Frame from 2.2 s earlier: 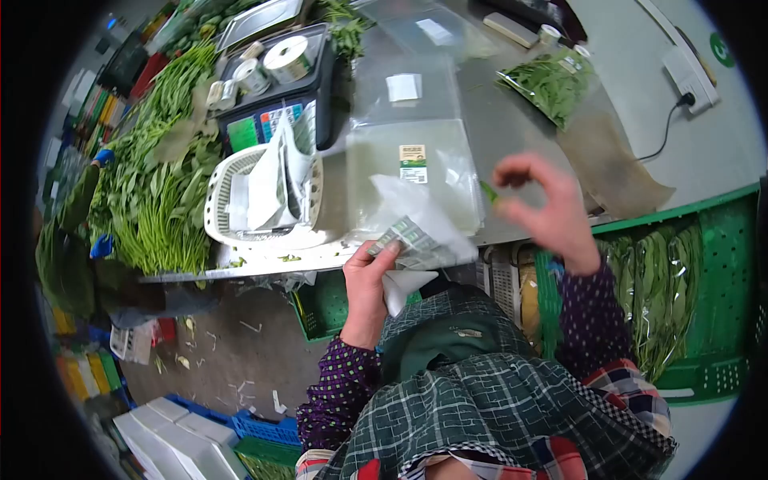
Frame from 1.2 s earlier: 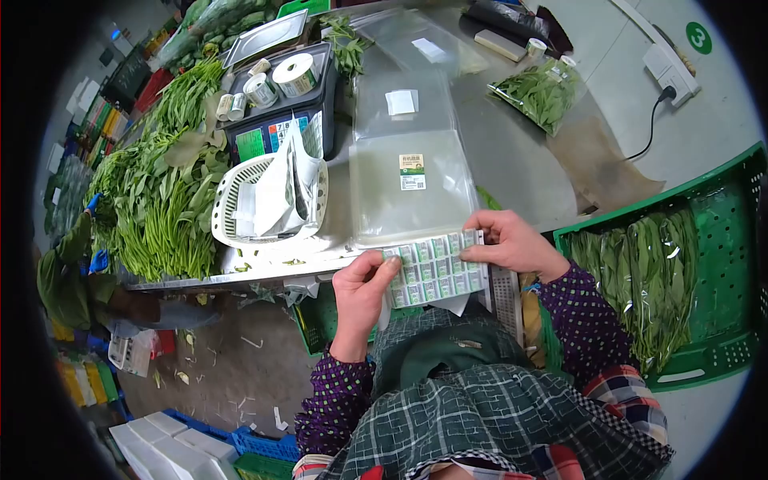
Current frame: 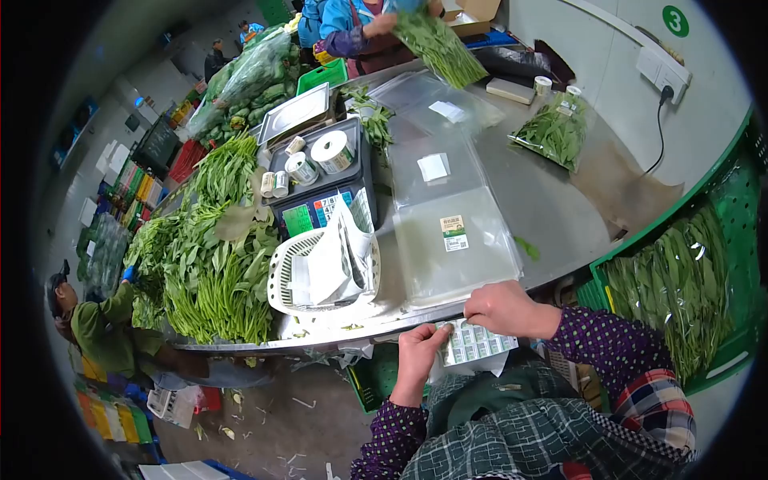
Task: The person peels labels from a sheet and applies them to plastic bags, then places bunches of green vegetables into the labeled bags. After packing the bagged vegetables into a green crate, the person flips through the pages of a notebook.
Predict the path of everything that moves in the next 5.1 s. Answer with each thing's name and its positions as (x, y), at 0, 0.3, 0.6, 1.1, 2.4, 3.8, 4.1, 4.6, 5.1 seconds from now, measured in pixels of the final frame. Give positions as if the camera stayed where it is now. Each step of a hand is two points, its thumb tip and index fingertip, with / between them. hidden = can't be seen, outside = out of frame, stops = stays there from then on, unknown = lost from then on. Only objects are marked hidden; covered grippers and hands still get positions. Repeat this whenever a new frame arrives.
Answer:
sheet of small green stickers: (475, 342) (461, 309) (459, 293) (494, 310) (545, 220) stops
strip of large product labels: hidden hidden hidden hidden (460, 276) (462, 263) (458, 279) (457, 278) (476, 287)
green and white product label: hidden hidden hidden hidden (465, 284) (447, 227) (449, 231) stops
left hand: (447, 326)/(444, 338) (438, 292)/(434, 304) (437, 279)/(429, 289) (475, 280)/(463, 290) (455, 291)/(450, 279) (459, 280)/(455, 274) (458, 287)/(454, 279) (457, 286)/(453, 279) (468, 306)/(468, 297)
right hand: (473, 321)/(474, 317) (467, 235)/(470, 240) (462, 234)/(479, 218) (462, 220)/(465, 219) (466, 271)/(474, 277) (452, 210)/(457, 204) (449, 227)/(458, 217) (447, 228)/(455, 217) (469, 252)/(472, 243)

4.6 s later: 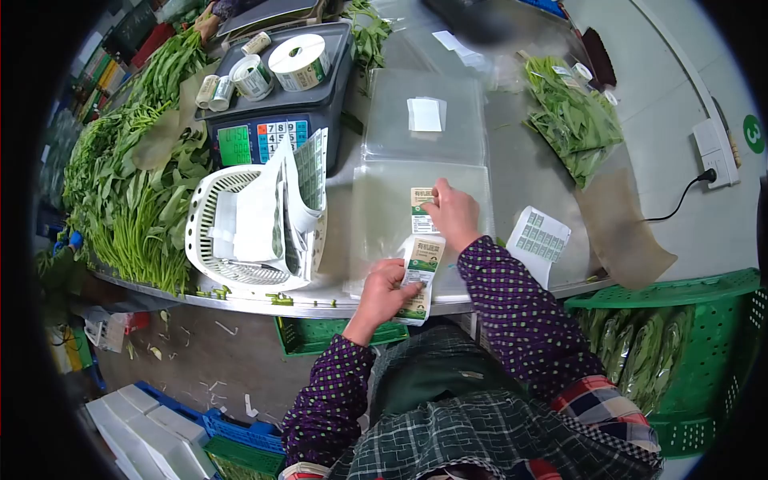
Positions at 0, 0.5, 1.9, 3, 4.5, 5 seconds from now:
strip of large product labels: (419, 276) (443, 307) (467, 297) (429, 308) (419, 268) (418, 284)
green and white product label: hidden hidden hidden hidden (421, 248) (421, 266)
left hand: (417, 286)/(413, 275) (428, 328)/(430, 315) (447, 319)/(444, 308) (429, 322)/(427, 314) (420, 278)/(421, 267) (418, 287)/(416, 285)
right hand: (423, 205)/(437, 195) (442, 245)/(448, 234) (466, 239)/(470, 245) (423, 204)/(426, 190) (433, 224)/(432, 206) (437, 252)/(432, 242)

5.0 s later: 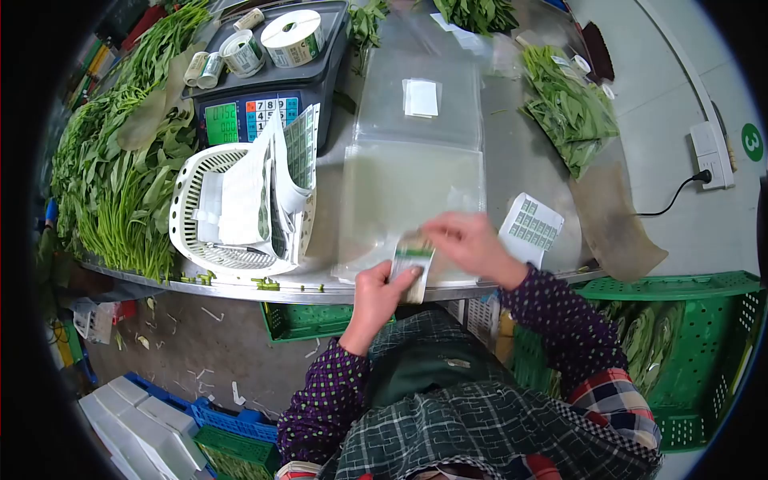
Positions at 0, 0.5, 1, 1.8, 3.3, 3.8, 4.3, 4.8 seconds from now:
strip of large product labels: (410, 269) (417, 286) (407, 260) (421, 268) (407, 282) (408, 278) (404, 289) (409, 280)
green and white product label: (414, 250) (420, 194) (422, 194) (421, 196) hidden hidden hidden hidden
green and white product label: hidden hidden hidden hidden (407, 270) (411, 258) (421, 189) (421, 189)
left hand: (410, 271)/(407, 269) (416, 306)/(413, 295) (403, 268)/(406, 256) (419, 279)/(419, 269) (410, 283)/(408, 272) (413, 277)/(406, 280) (402, 298)/(404, 290) (409, 280)/(408, 267)
right hand: (431, 235)/(427, 225) (428, 186)/(439, 159) (444, 197)/(451, 173) (436, 226)/(442, 217) (419, 271)/(417, 260) (424, 242)/(421, 232) (415, 241)/(414, 216) (422, 269)/(414, 259)

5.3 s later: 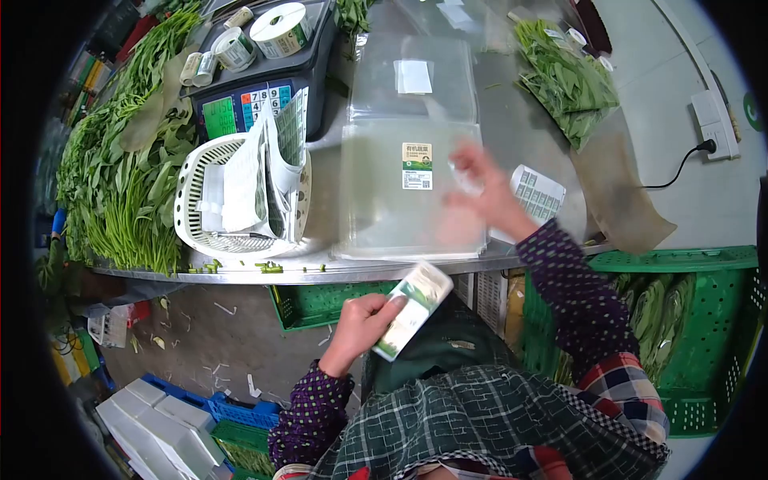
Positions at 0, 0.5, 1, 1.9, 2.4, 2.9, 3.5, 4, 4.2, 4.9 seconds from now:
sheet of small green stickers: (536, 198) (536, 198) (536, 198) (537, 223) (468, 288) (430, 322) (421, 254) (407, 240) (414, 250) (424, 249)
strip of large product labels: (412, 310) (366, 273) (366, 273) hidden hidden hidden hidden hidden hidden hidden
green and white product label: (416, 166) (416, 166) (424, 205) (414, 167) stops
left hand: (400, 302)/(394, 312) (383, 219)/(376, 181) (367, 139)/(362, 139) (463, 257)/(457, 229) (427, 302)/(420, 290) (413, 323)/(399, 322) (401, 243)/(391, 248) (394, 238)/(378, 248) (391, 241)/(377, 248) (402, 241)/(398, 241)
right hand: (450, 189)/(458, 142) (443, 205)/(440, 167) (431, 198)/(434, 184) (556, 228)/(560, 205) (496, 275)/(496, 255) (425, 317)/(424, 303) (420, 159)/(427, 161) (469, 288)/(423, 241) (439, 212)/(449, 195) (459, 111)/(463, 116)

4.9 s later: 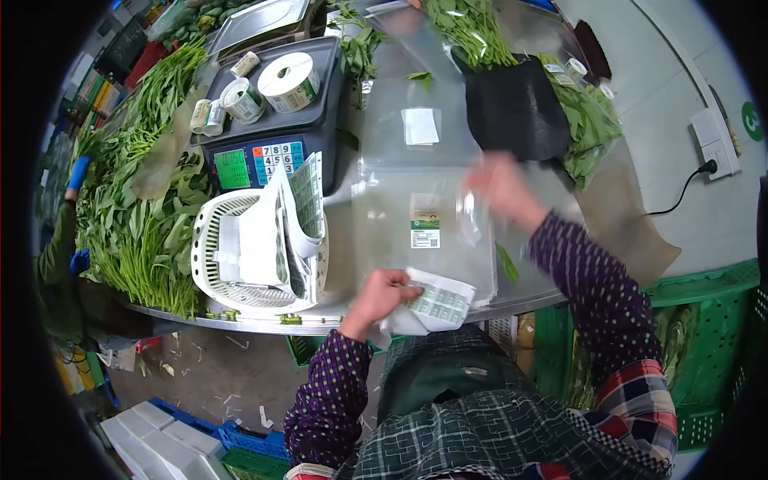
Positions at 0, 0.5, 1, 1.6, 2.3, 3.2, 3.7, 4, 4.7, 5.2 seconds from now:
sheet of small green stickers: (437, 300) (433, 300) (450, 322) (429, 290) (409, 331) (426, 316) (439, 298) (490, 276) (561, 253) (561, 253)
strip of large product labels: (386, 302) (386, 302) (386, 302) (386, 302) (386, 302) (386, 302) (386, 302) (386, 302) (386, 302) (396, 317)
left hand: (416, 294)/(412, 294) (414, 293)/(407, 297) (429, 315)/(422, 314) (405, 294)/(405, 299) (372, 386)/(372, 389) (407, 334)/(395, 335) (434, 280)/(424, 291) (495, 232)/(483, 228) (399, 277)/(391, 269) (407, 324)/(409, 308)
right hand: (468, 170)/(471, 174) (425, 226)/(442, 214) (446, 258)/(451, 257) (453, 288)/(452, 266) (443, 377)/(443, 368) (437, 342)/(436, 326) (470, 293)/(471, 284) (549, 270)/(548, 272) (445, 315)/(456, 299) (422, 375)/(420, 344)

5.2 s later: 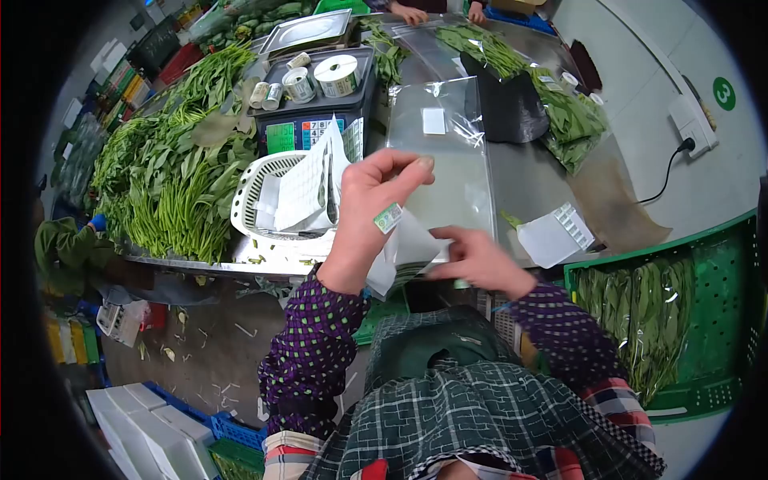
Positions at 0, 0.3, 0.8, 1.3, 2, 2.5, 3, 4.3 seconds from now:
strip of large product labels: (410, 250) (421, 239) (417, 271) (426, 251) (455, 250) (429, 237) stops
clear plastic bag: (444, 198) (444, 198) (444, 198) (444, 198) (444, 198) (435, 200) (435, 99) hidden
green and white product label: hidden (435, 251) (416, 263) (424, 233) (436, 185) (439, 187) hidden hidden
green and white product label: hidden hidden hidden hidden (461, 239) (434, 221) (433, 217) (438, 187)
left hand: (424, 163)/(425, 165) (397, 258)/(390, 228) (413, 276)/(412, 267) (423, 240)/(423, 244) (448, 258)/(446, 258) (429, 243)/(428, 237) (431, 240)/(432, 238) (428, 245)/(427, 235)
right hand: (432, 270)/(431, 250) (450, 234)/(442, 237) (432, 269)/(428, 255) (436, 229)/(438, 225) (444, 172)/(455, 165) (449, 205)/(459, 185) (468, 89)/(469, 94) (440, 182)/(446, 167)

